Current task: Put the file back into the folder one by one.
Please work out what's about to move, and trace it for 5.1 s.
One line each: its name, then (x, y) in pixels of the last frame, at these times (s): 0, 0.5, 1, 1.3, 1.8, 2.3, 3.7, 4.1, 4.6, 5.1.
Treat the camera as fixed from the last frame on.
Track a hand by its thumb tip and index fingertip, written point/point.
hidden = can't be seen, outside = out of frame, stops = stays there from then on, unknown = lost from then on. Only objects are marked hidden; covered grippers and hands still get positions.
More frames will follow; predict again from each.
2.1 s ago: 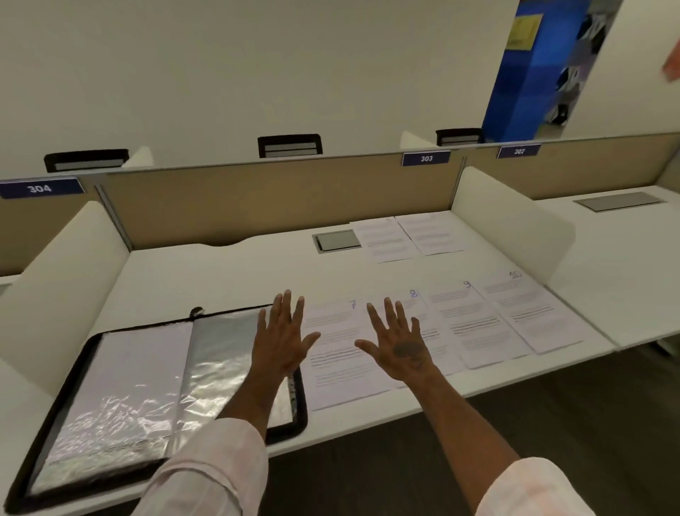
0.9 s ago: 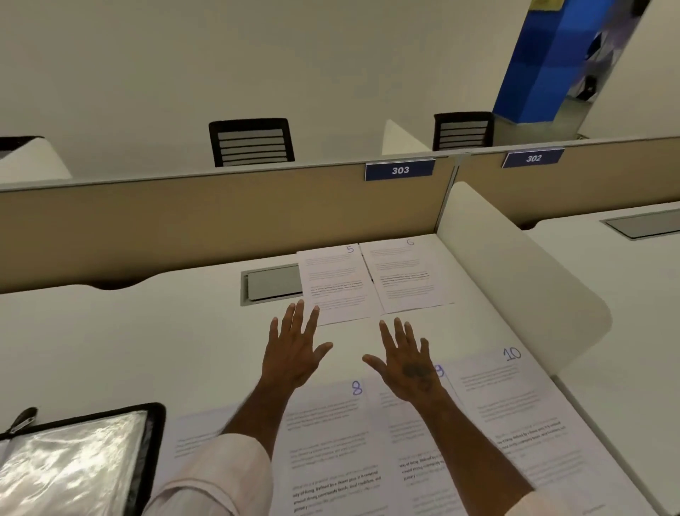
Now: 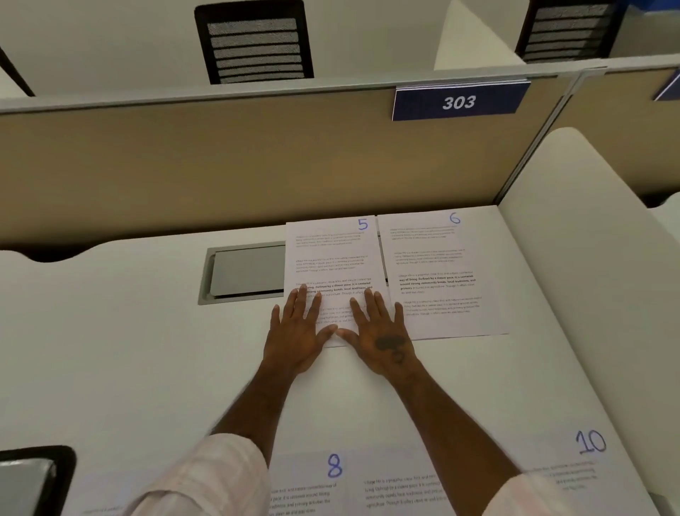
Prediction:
printed sheet numbered 5: (335, 278) (324, 287) (324, 294) (328, 311) (310, 365) (186, 478) outside outside outside outside
left hand: (333, 326)/(316, 290) (312, 312)/(286, 297) (312, 300)/(272, 294) (303, 309)/(280, 305) (240, 372)/(237, 400) outside outside outside outside outside
right hand: (341, 322)/(358, 314) (338, 305)/(357, 304) (352, 289)/(370, 278) (358, 295)/(365, 298) (364, 359)/(367, 379) (226, 504)/outside outside outside outside outside

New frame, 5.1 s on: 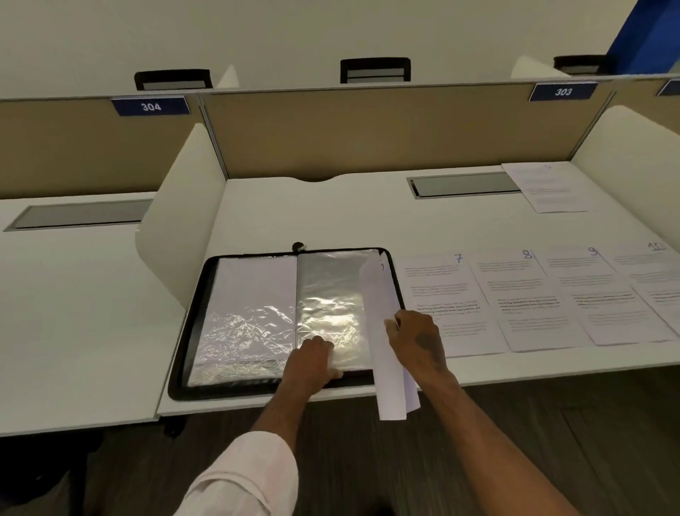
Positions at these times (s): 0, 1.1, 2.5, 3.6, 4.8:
printed sheet numbered 5: (386, 335) (377, 340) (364, 406) (347, 378) (343, 346)
left hand: (341, 372)/(330, 347) (321, 355)/(328, 353) (323, 353)/(324, 357) (359, 361)/(358, 357) (321, 369)/(318, 367)
right hand: (389, 316)/(396, 333) (379, 324)/(383, 334) (353, 400)/(354, 384) (379, 359)/(385, 359) (369, 376)/(376, 372)

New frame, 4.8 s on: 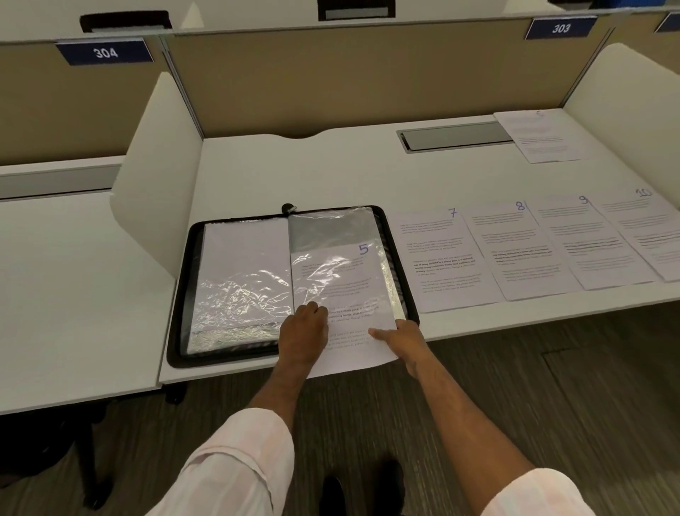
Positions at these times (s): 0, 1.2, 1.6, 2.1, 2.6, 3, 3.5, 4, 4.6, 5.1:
printed sheet numbered 5: (342, 305) (336, 272) (337, 268) (336, 266) (336, 265) (302, 231) (244, 273) stops
clear plastic folder sleeve: (342, 269) (339, 267) (340, 265) (338, 266) (339, 265) (302, 234) (246, 282) stops
left hand: (321, 329)/(319, 327) (343, 326)/(336, 309) (348, 321)/(339, 309) (350, 319)/(344, 307) (351, 314)/(352, 292) (300, 280)/(282, 247) (201, 335)/(202, 331) (239, 324)/(216, 290) (399, 250)/(376, 210) (532, 215)/(512, 177)
right hand: (370, 332)/(376, 328) (370, 292)/(385, 288) (372, 297)/(389, 287) (374, 301)/(387, 285) (379, 293)/(393, 262) (298, 280)/(295, 247) (297, 338)/(311, 305) (305, 319)/(320, 284) (459, 260)/(457, 225) (600, 221)/(587, 194)

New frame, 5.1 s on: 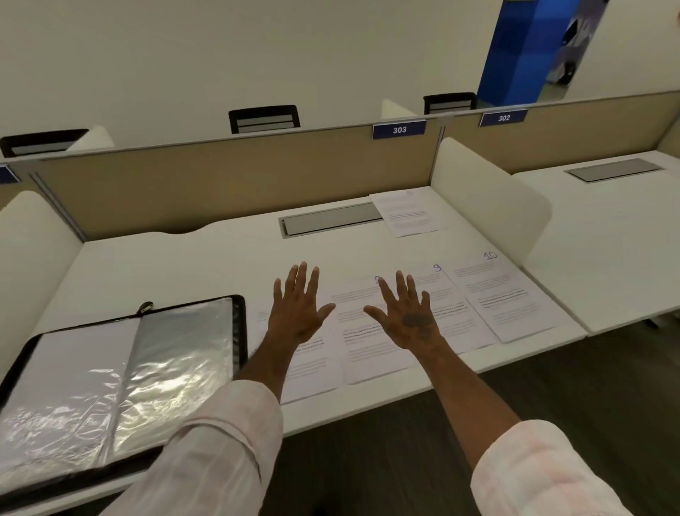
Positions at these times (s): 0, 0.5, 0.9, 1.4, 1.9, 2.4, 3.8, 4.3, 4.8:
printed sheet numbered 6: (407, 212) (407, 212) (407, 212) (407, 212) (406, 212) (408, 220) (350, 274) (320, 331) (237, 374)
left hand: (332, 301)/(313, 267) (369, 250)/(354, 226) (383, 234)/(367, 217) (404, 217)/(386, 208) (398, 211)/(376, 213) (396, 218)/(390, 220) (320, 277)/(313, 292) (287, 331)/(285, 338) (221, 363)/(216, 371)
right hand: (371, 306)/(384, 276) (404, 248)/(412, 239) (414, 237)/(424, 241) (428, 206)/(428, 213) (420, 209)/(431, 207) (418, 219)/(426, 221) (379, 262)/(394, 271) (351, 312)/(358, 327) (229, 352)/(243, 370)

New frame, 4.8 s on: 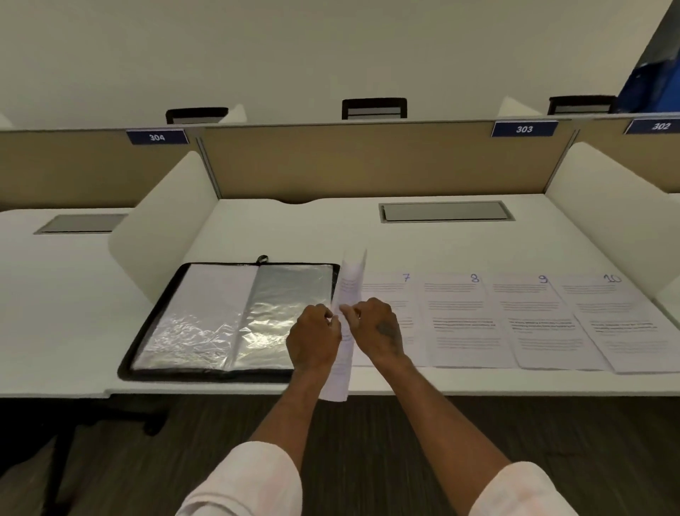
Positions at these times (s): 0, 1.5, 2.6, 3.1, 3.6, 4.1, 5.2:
printed sheet numbered 6: (344, 325) (275, 316) (289, 345) (246, 385) (289, 412) (277, 416) (295, 420)
clear plastic folder sleeve: (284, 314) (284, 314) (299, 319) (307, 317) stops
left hand: (334, 311)/(328, 318) (257, 314)/(263, 322) (251, 346)/(248, 353) (243, 345)/(245, 351) (245, 342)/(246, 354) (241, 345)/(244, 354) (251, 345)/(253, 353)
right hand: (343, 303)/(350, 323) (275, 300)/(277, 309) (287, 325)/(296, 324) (234, 381)/(238, 365) (269, 448)/(271, 423) (251, 406)/(261, 393) (268, 415)/(277, 404)

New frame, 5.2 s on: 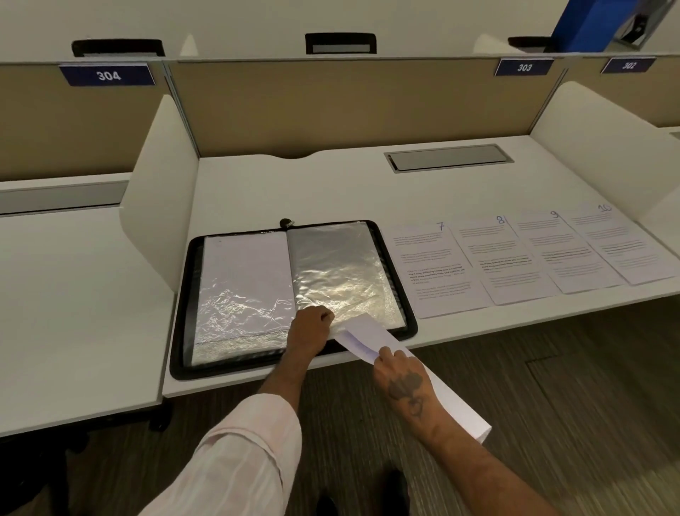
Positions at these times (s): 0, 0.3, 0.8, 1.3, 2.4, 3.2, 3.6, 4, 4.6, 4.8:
printed sheet numbered 6: (410, 378) (385, 368) (350, 370) (354, 362) (345, 321) (338, 288) (338, 280) (339, 275) (341, 270) (333, 256)
clear plastic folder sleeve: (342, 278) (345, 278) (345, 276) (345, 275) (344, 278) (342, 276) (340, 275) (341, 273) (343, 270) (333, 258)
left hand: (329, 314)/(331, 322) (323, 331)/(324, 332) (331, 323)/(326, 325) (346, 325)/(343, 329) (326, 337)/(323, 338) (328, 334)/(327, 333) (327, 336)/(329, 327) (346, 329)/(339, 320) (347, 318)/(346, 309) (357, 315)/(343, 288)
right hand: (384, 379)/(387, 367) (357, 374)/(360, 362) (348, 333)/(353, 324) (378, 329)/(387, 330) (373, 336)/(376, 333) (372, 321)/(377, 313) (374, 308)/(382, 294) (372, 303)/(387, 288) (377, 300)/(383, 270) (352, 291)/(355, 257)

